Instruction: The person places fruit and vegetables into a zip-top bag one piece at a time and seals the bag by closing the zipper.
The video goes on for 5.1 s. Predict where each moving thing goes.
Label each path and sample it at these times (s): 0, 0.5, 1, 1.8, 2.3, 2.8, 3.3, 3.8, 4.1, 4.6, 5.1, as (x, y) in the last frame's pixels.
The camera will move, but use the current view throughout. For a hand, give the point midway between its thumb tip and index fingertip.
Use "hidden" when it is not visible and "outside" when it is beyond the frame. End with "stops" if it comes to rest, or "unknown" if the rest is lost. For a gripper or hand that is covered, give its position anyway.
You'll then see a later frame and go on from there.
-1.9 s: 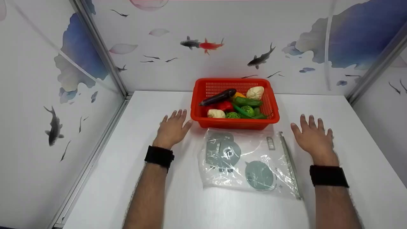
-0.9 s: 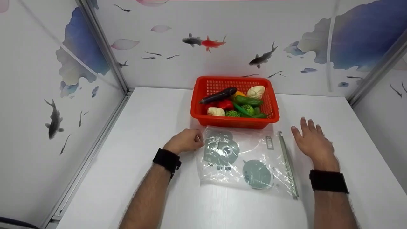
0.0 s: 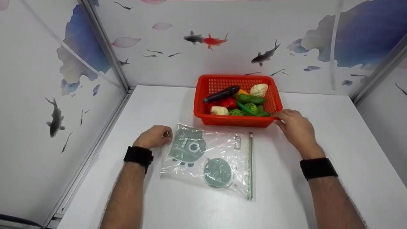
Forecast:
clear zip-top bag: (209, 160) (194, 155) (190, 151) (190, 151) (193, 150) (184, 140) (171, 129) (171, 121) (171, 119) (176, 119) (177, 120)
red plastic basket: (238, 101) (250, 102) (264, 102) stops
long thin green chili: (245, 109) (245, 109) (245, 109) (245, 109) (245, 109) (269, 107) (272, 100) (271, 97) (270, 90) (231, 98) (224, 113)
left hand: (174, 141) (162, 136) (161, 125) (223, 135) (234, 147) (217, 142) (197, 127) (200, 112) (201, 111) (205, 112) (204, 108)
right hand: (277, 121) (289, 124) (302, 125) (287, 118) (272, 115) (275, 118) (280, 112) (289, 109) (295, 102) (260, 110) (247, 123)

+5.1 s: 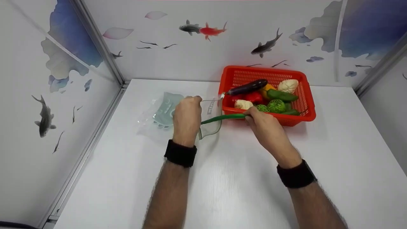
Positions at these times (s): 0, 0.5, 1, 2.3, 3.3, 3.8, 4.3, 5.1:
long thin green chili: (224, 117) (211, 129) (169, 123) (171, 123) (170, 122) (171, 122) (170, 122) (169, 125)
cream-white cabbage: (244, 105) (244, 105) (244, 105) (244, 105) (242, 110) (242, 109) (242, 99) (219, 121)
left hand: (202, 103) (213, 105) (206, 103) stops
right hand: (247, 119) (237, 120) (251, 112) (246, 105) (244, 111) (244, 109) (244, 101) (221, 122)

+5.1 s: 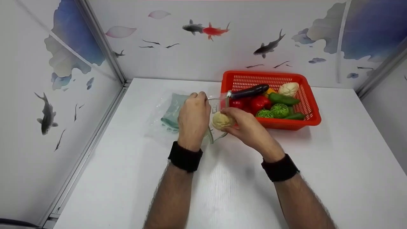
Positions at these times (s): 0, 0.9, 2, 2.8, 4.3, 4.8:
cream-white cabbage: (222, 121) (168, 131) stops
bumpy green artichoke: (265, 114) (265, 114) hidden hidden (246, 100) (236, 107)
right hand: (224, 122) (234, 115) (257, 115) (256, 115) (243, 107) (234, 113)

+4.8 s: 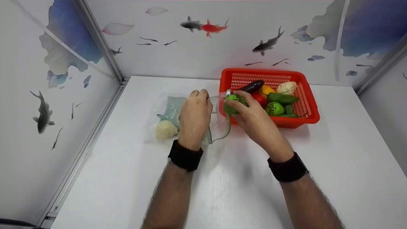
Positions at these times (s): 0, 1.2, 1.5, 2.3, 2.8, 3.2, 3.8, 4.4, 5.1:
bumpy green artichoke: (234, 105) (221, 128) (220, 128) (176, 133) stops
green cucumber: (289, 116) (289, 116) (289, 116) hidden hidden hidden hidden (273, 115) (270, 112)
right hand: (232, 111) (221, 131) (222, 129) (249, 108) (268, 109) (278, 115) (283, 115) (279, 114) (278, 114)

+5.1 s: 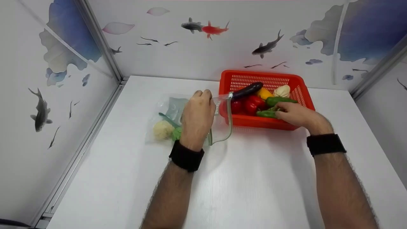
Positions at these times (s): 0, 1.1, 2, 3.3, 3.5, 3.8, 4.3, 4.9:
green cucumber: (270, 114) (264, 106) (237, 119) hidden hidden hidden hidden hidden
right hand: (276, 116) (269, 112) (245, 122) (240, 111) (252, 104) (265, 105) (271, 112) (274, 114)

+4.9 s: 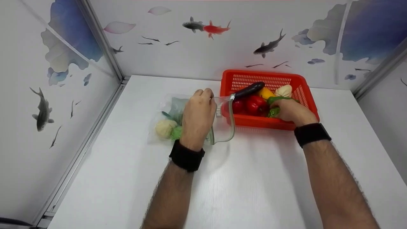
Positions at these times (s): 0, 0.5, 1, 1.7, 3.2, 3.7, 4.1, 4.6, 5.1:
bumpy green artichoke: (275, 113) (274, 105) (274, 98) (262, 98) (227, 126) (221, 128) (211, 133) hidden hidden
right hand: (276, 114) (273, 108) (271, 99) (260, 99) (226, 129) (227, 130) (232, 122) (248, 112) (259, 108)

